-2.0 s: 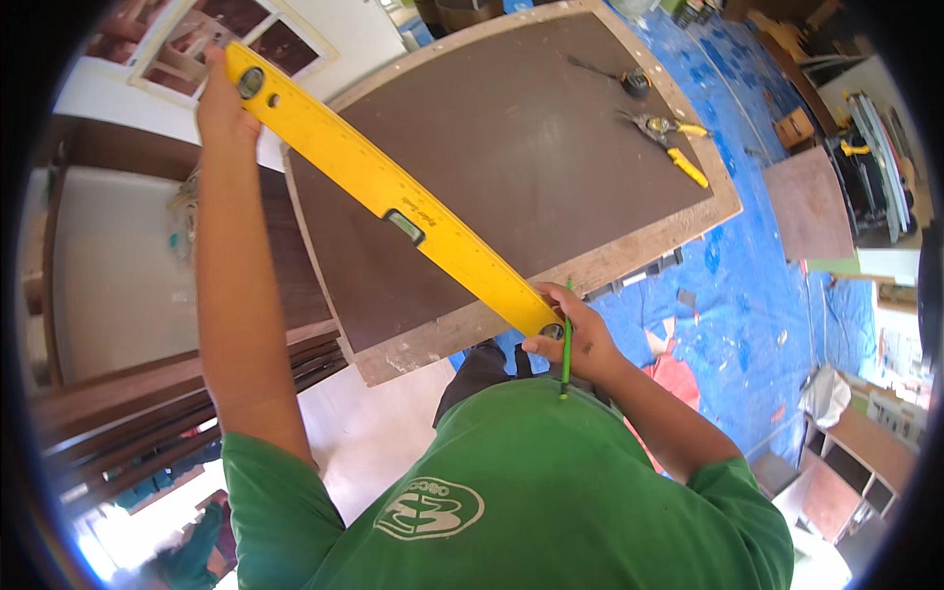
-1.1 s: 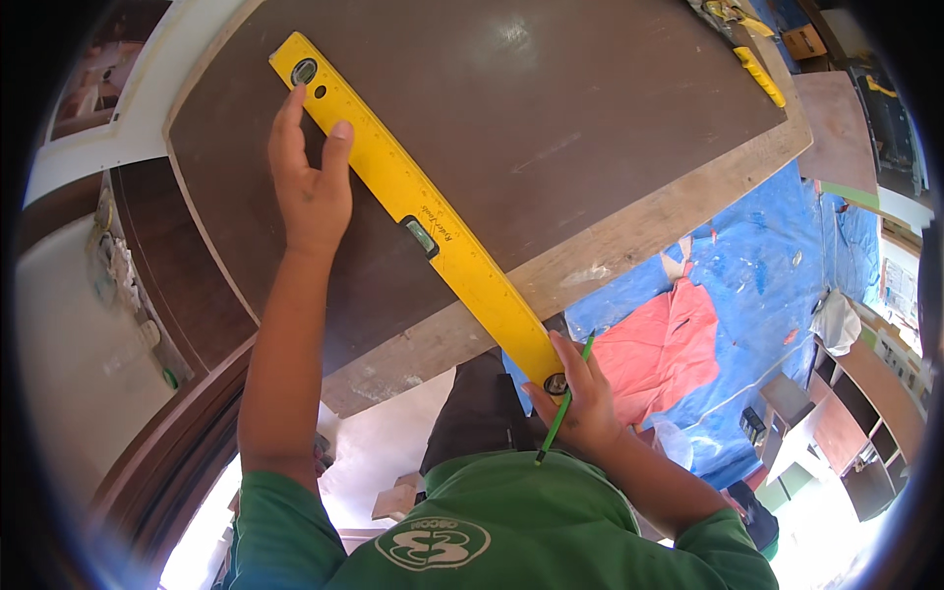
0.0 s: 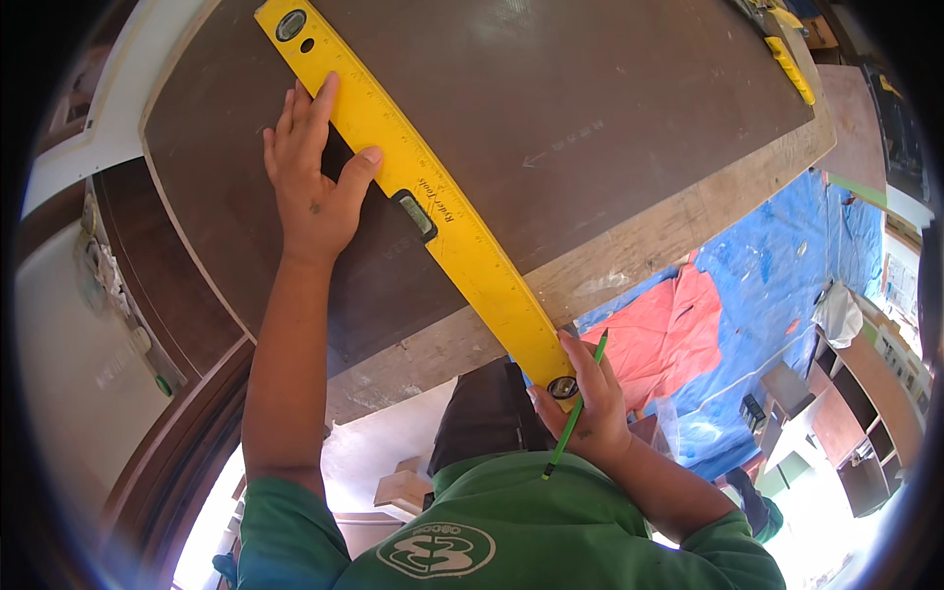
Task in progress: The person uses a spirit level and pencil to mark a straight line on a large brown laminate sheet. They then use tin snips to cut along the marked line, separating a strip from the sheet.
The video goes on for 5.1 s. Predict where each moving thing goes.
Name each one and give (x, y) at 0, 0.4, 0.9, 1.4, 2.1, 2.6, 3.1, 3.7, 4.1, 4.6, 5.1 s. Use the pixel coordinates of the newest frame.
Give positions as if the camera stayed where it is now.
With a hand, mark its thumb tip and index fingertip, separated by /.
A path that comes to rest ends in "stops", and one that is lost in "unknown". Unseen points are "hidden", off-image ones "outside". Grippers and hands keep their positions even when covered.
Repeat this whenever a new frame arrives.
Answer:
green pencil: (575, 406) (579, 405) (580, 406) (581, 404) (577, 406) (577, 405) (576, 405) (574, 405) (562, 390) stops

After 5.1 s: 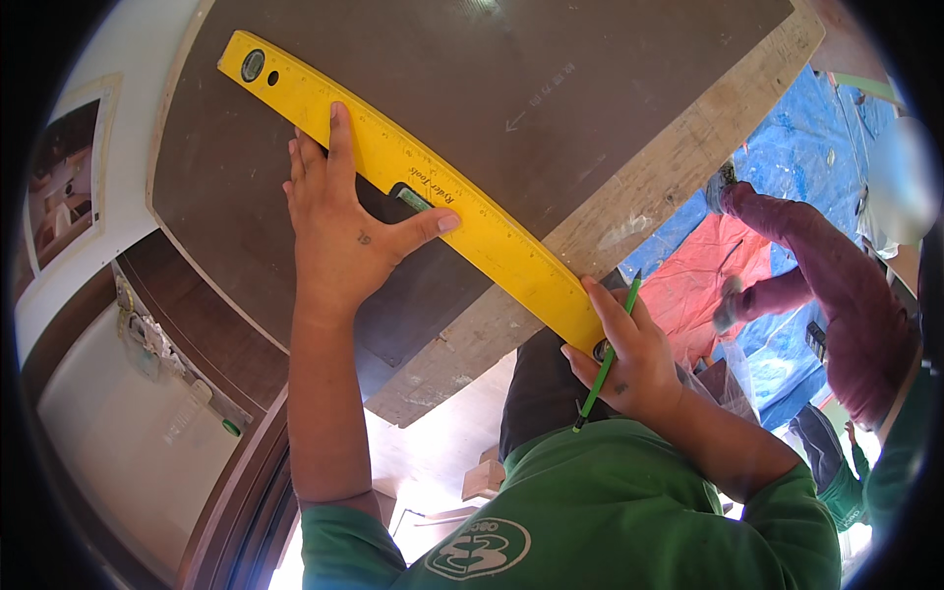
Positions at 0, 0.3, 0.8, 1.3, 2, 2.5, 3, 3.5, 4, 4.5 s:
green pencil: (608, 353) (610, 351) (615, 347) (614, 346) (616, 346) (615, 343) (709, 348) (623, 297) (618, 288) (563, 224)
right hand: (572, 354)/(590, 276) (573, 354)/(590, 277) (574, 354)/(594, 276) (574, 354)/(595, 277) (575, 353)/(595, 276) (572, 353)/(592, 276) (668, 297)/(662, 238) (586, 282)/(592, 265) (583, 276)/(587, 265) (522, 216)/(521, 206)

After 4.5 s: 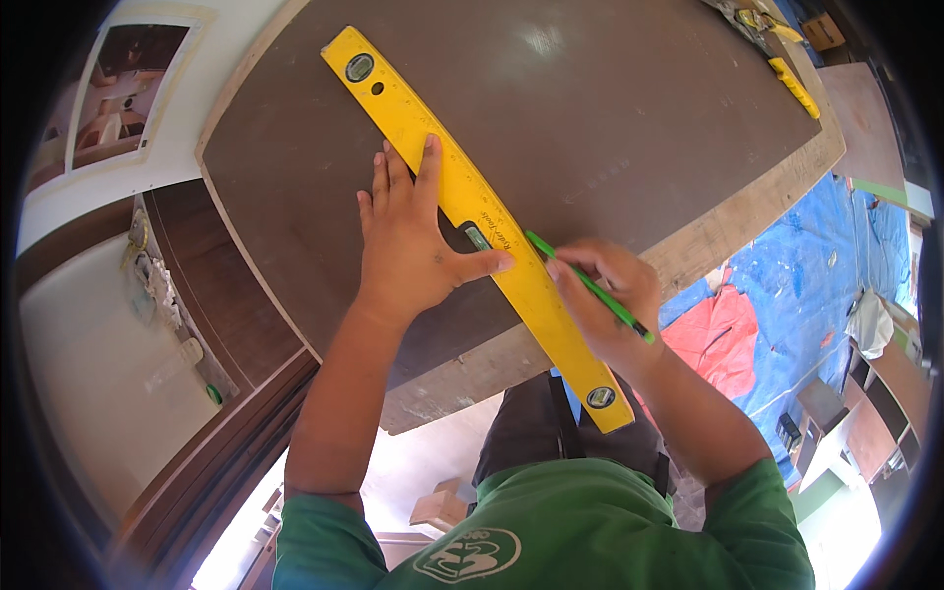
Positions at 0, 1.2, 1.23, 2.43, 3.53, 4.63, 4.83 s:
green pencil: (590, 286) (516, 144) (523, 154) (623, 342) (561, 250) (607, 312) (639, 351)
right hand: (559, 272)/(560, 265) (476, 135)/(475, 136) (485, 146)/(485, 147) (613, 343)/(617, 325) (552, 249)/(550, 241) (595, 304)/(597, 305) (627, 353)/(629, 346)

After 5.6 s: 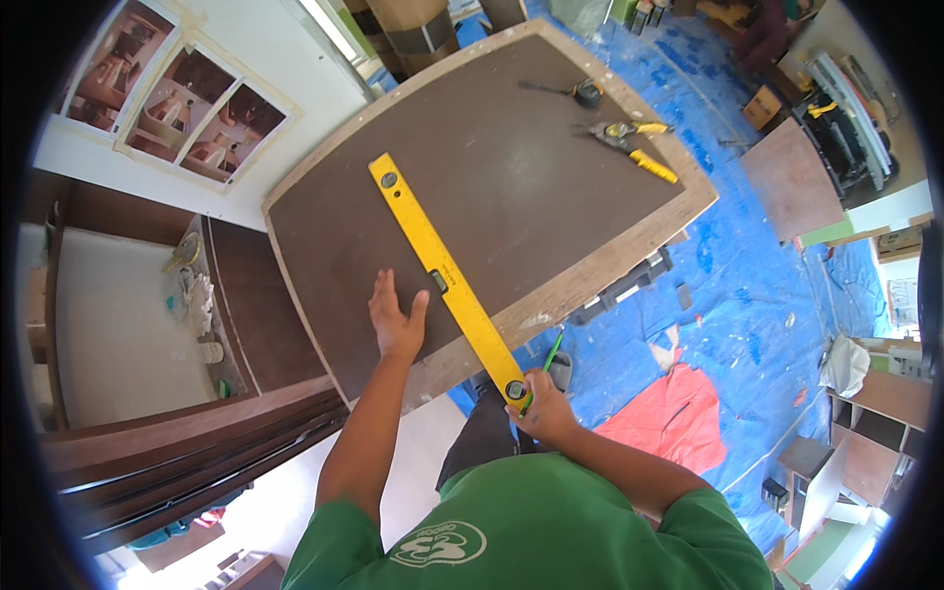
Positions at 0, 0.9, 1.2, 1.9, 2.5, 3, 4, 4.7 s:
yellow spirit level: (445, 274) (391, 177) (418, 138) (412, 123) stops
green pencil: (549, 358) (577, 139) (536, 80) (543, 84) (551, 89) stops
yellow-handled tin snips: (622, 139) (622, 139) (622, 139) (622, 139) (622, 139) (621, 139) (691, 370) (604, 494)
right hand: (510, 408)/(529, 381) (578, 192)/(585, 156) (546, 110)/(541, 90) (557, 97)/(535, 85) (666, 188)/(644, 119) (666, 180)/(654, 126) (685, 385)/(708, 392) (587, 496)/(603, 506)

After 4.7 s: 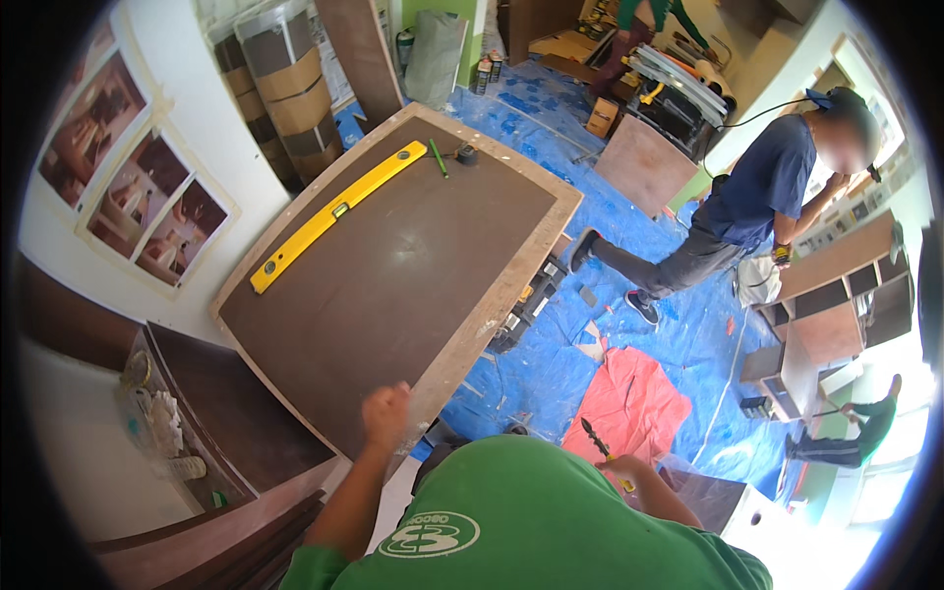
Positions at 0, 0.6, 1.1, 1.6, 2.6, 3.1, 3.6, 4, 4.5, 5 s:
yellow-handled tin snips: (606, 454) (629, 486) (626, 473) (628, 490) (630, 475) (625, 481) (626, 472) (620, 477) (622, 476) (627, 471)
left hand: (408, 389)/(409, 401) (605, 534)/(610, 531) outside outside (686, 576)/(686, 557) (505, 455)/(498, 452) (513, 462)/(499, 451) (520, 463)/(506, 452) stops
right hand: (593, 467)/(611, 472) (612, 499)/(619, 503) (607, 482)/(612, 489) (608, 497)/(615, 499) (613, 488)/(621, 492) (608, 490)/(608, 494) (608, 481)/(612, 487) (604, 489)/(606, 493) (605, 487)/(605, 493) (610, 486)/(613, 489)

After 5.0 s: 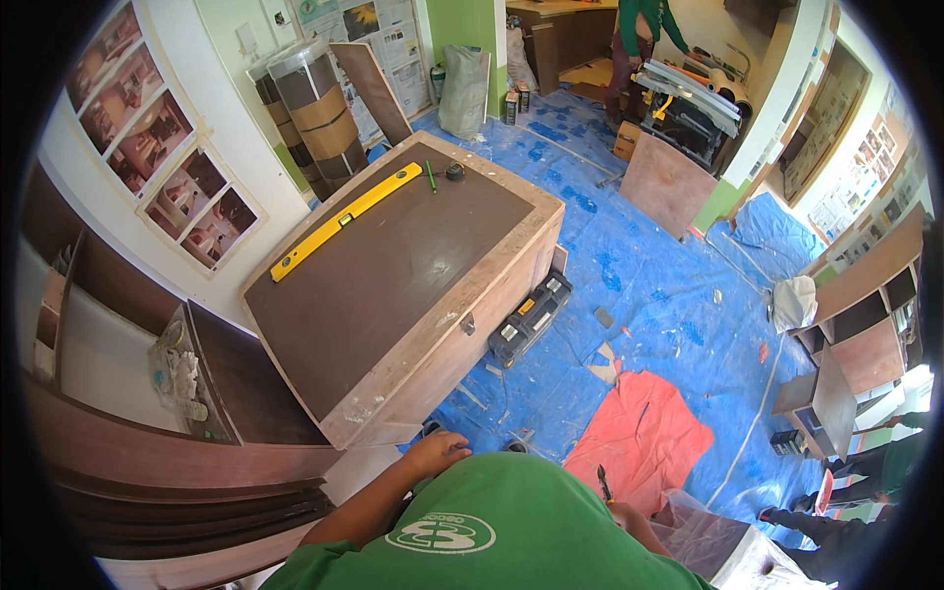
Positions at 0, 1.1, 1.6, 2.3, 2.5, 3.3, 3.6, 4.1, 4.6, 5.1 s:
yellow-handled tin snips: (608, 494) (606, 494) (605, 496) (604, 498) (603, 496) (591, 496) (587, 495) (587, 496) (573, 519) (585, 509)
left hand: (469, 454)/(465, 444) (468, 457)/(463, 447) (469, 458)/(464, 449) (470, 456)/(465, 447) (470, 457)/(465, 447) (450, 441)/(452, 430) (458, 436)/(461, 422) (534, 436)/(548, 418) (586, 477)/(616, 460) (578, 466)/(617, 469)
right hand: (591, 510)/(596, 514) (589, 510)/(601, 517) (591, 513)/(595, 519) (591, 514)/(593, 519) (592, 512)/(593, 516) (574, 501)/(583, 503) (569, 502)/(579, 501) (569, 499)/(575, 501) (557, 520)/(565, 520) (568, 513)/(577, 513)

